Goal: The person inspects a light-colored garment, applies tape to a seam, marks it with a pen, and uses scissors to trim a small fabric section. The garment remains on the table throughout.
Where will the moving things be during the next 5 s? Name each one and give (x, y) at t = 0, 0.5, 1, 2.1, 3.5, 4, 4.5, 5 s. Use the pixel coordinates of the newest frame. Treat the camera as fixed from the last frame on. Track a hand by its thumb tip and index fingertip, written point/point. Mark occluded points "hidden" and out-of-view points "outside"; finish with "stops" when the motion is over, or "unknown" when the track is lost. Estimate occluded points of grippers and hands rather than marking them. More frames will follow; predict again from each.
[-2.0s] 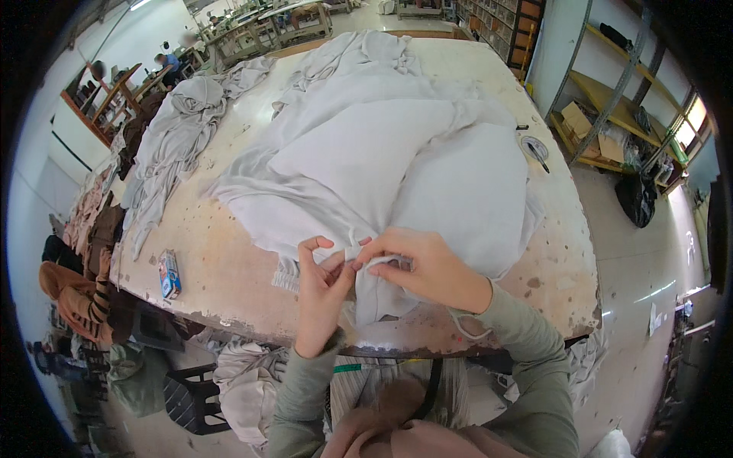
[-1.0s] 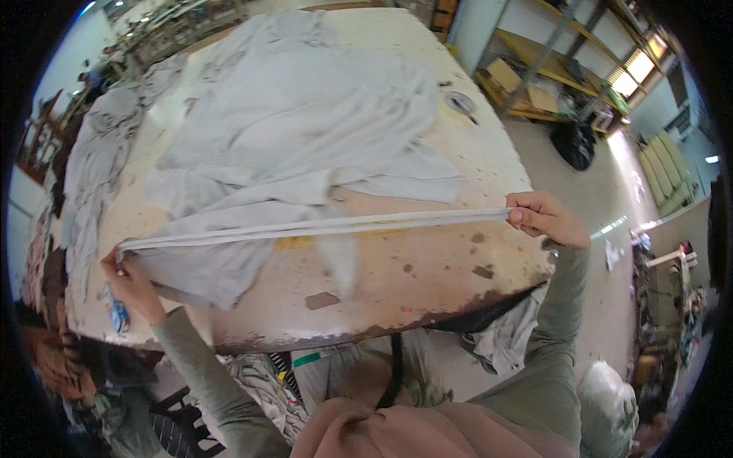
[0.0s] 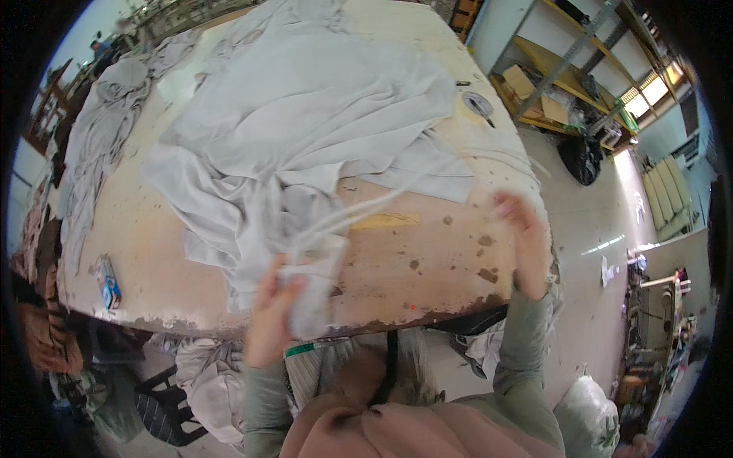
light grey garment with drawstring: (298, 155) (292, 166) (291, 167) (296, 168) (283, 169) (280, 169) (267, 181) (278, 158)
left hand: (296, 281)/(292, 257) (350, 276)/(355, 264) (329, 280)/(334, 272) (350, 297)/(355, 304) (368, 287)/(367, 273) (359, 305)/(355, 295) (335, 299)/(332, 299) (298, 290)/(286, 267)
right hand: (490, 224)/(483, 209) (356, 284)/(357, 257) (381, 276)/(375, 261) (377, 293)/(374, 280) (383, 276)/(373, 256) (372, 291)/(360, 278) (364, 320)/(343, 315) (384, 242)/(390, 218)

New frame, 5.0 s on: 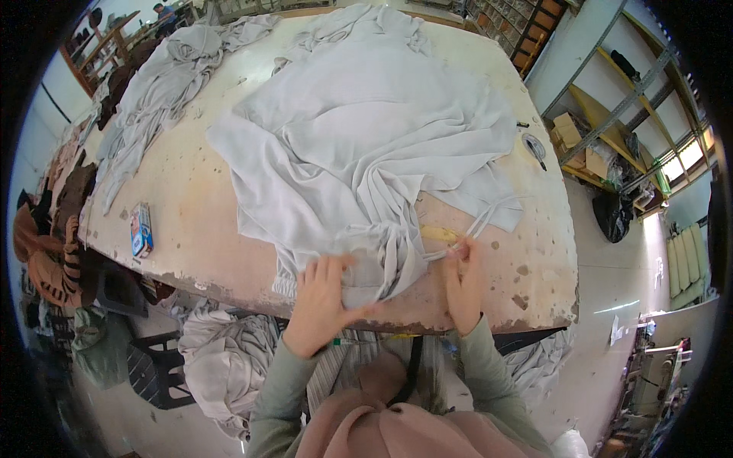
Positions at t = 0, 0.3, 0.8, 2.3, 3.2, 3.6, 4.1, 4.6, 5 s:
light grey garment with drawstring: (361, 155) (360, 160) (331, 186) (352, 187) (369, 173) (378, 174) (372, 171) (364, 171) (359, 166)
left hand: (352, 280)/(346, 256) (353, 296)/(369, 262) (334, 354)/(347, 326) (317, 272)/(323, 255) (303, 234)/(308, 232) (220, 216)/(216, 219) (193, 210)/(188, 219) (188, 220)/(185, 216) (348, 249)/(315, 191)
right hand: (439, 253)/(446, 233) (395, 277)/(405, 244) (414, 297)/(409, 269) (405, 264)/(395, 246) (416, 246)/(411, 246) (419, 251)/(408, 245) (428, 240)/(423, 239) (471, 228)/(468, 228) (414, 231)/(401, 207)

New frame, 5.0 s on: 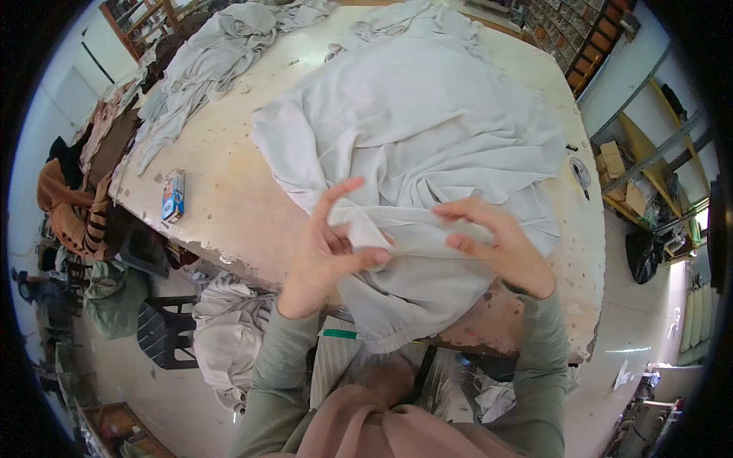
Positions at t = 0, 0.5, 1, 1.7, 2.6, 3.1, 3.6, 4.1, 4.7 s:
light grey garment with drawstring: (407, 166) (420, 166) (424, 174) (432, 168) (402, 166) (393, 181) (383, 168) (365, 195) (381, 184)
left hand: (382, 250)/(358, 185) (411, 256)/(405, 257) (405, 267)/(403, 264) (376, 226)/(377, 220) (358, 263)/(355, 239) (358, 252)/(352, 264) (246, 266)/(258, 235) (278, 281)/(288, 253) (296, 281)/(296, 262)
right hand: (451, 241)/(443, 215) (426, 270)/(430, 260) (500, 203)/(496, 200) (667, 192)/(659, 182) (454, 207)/(453, 186) (518, 237)/(516, 219) (505, 193)/(500, 173) (510, 172)/(509, 147) (366, 239)/(365, 222)

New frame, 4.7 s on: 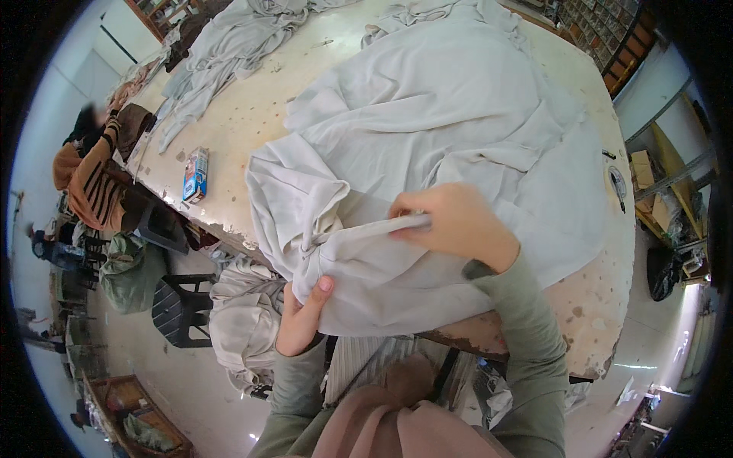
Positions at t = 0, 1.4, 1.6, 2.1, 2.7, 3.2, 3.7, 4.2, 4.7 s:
light grey garment with drawstring: (424, 177) (435, 166) (437, 157) (451, 155) (456, 154) (454, 151) (451, 154) (451, 153) (458, 158)
left hand: (326, 276)/(326, 254) (213, 221)/(230, 212) (246, 229)/(231, 243) (382, 223)/(383, 231) (393, 289)/(390, 290) (456, 253)/(453, 225) (443, 258)/(443, 240) (439, 250)/(441, 240) (390, 257)/(390, 255)
right hand: (404, 235)/(404, 217) (542, 213)/(538, 207) (503, 187)/(498, 185) (486, 225)/(487, 213) (504, 174)/(498, 168) (468, 242)/(468, 221) (466, 257)/(472, 238) (459, 222)/(454, 222) (532, 150)/(525, 158)

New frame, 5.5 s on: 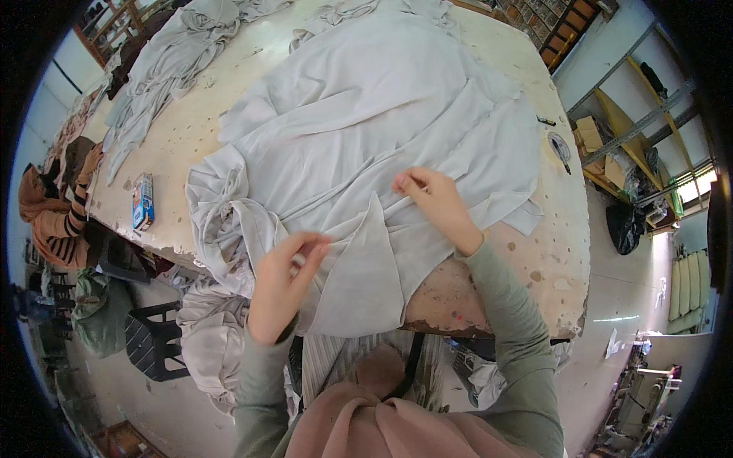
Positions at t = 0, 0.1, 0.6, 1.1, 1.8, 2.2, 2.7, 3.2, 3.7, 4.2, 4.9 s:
light grey garment with drawstring: (372, 166) (372, 166) (373, 152) (378, 148) (380, 146) (369, 153) (369, 153) (369, 153) (369, 153) (369, 153) (368, 159)
roll of masking tape: (558, 148) (558, 148) (558, 148) (558, 148) (556, 148) (556, 141) (403, 224) (384, 264) (412, 274) (510, 335) (553, 256)
small piece of masking tape: hidden hidden hidden hidden hidden hidden hidden hidden (451, 322) (462, 272) (472, 202)
left hand: (320, 252)/(320, 245) (348, 220)/(350, 209) (372, 198)/(374, 183) (368, 191)/(369, 190) (366, 188)/(367, 179) (338, 164)/(346, 162) (372, 263)/(371, 227) (410, 303)/(401, 270) (420, 320)/(434, 299) (488, 384)/(517, 380) (380, 216)/(378, 206)
right hand: (399, 179)/(396, 183) (390, 197)/(391, 195) (382, 207)/(386, 204) (560, 162)/(573, 150) (565, 168)/(569, 161) (555, 147)/(564, 139) (406, 193)/(388, 184) (412, 280)/(409, 262) (455, 346)/(461, 345) (561, 275)/(558, 244) (470, 259)/(490, 204)

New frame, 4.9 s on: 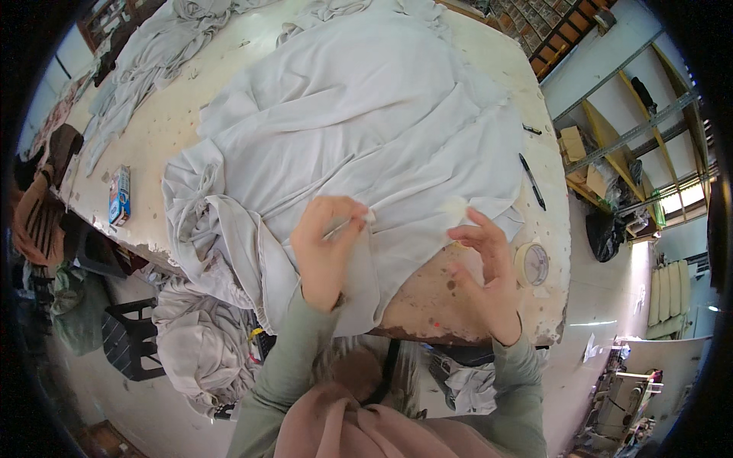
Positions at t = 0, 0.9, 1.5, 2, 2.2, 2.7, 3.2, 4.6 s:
light grey garment with drawstring: (349, 160) (354, 155) (358, 155) (372, 152) (374, 146) (377, 147) (362, 150) (355, 165)
small piece of masking tape: (455, 210) (400, 168) (399, 158) (462, 115) (442, 122) (463, 123) (435, 133) (483, 120)
left hand: (359, 220)/(357, 210) (369, 260)/(371, 264) (365, 245)/(366, 247) (316, 249)/(319, 257) (313, 250)/(317, 259) (309, 266)/(309, 273) (258, 261)/(256, 265) (261, 269)/(262, 264)
right hand: (450, 266)/(473, 211) (402, 238)/(416, 168) (396, 225)/(418, 159) (444, 172)/(472, 121) (423, 177)/(453, 123) (445, 161)/(478, 119) (425, 166)/(443, 135) (469, 171)/(489, 125)

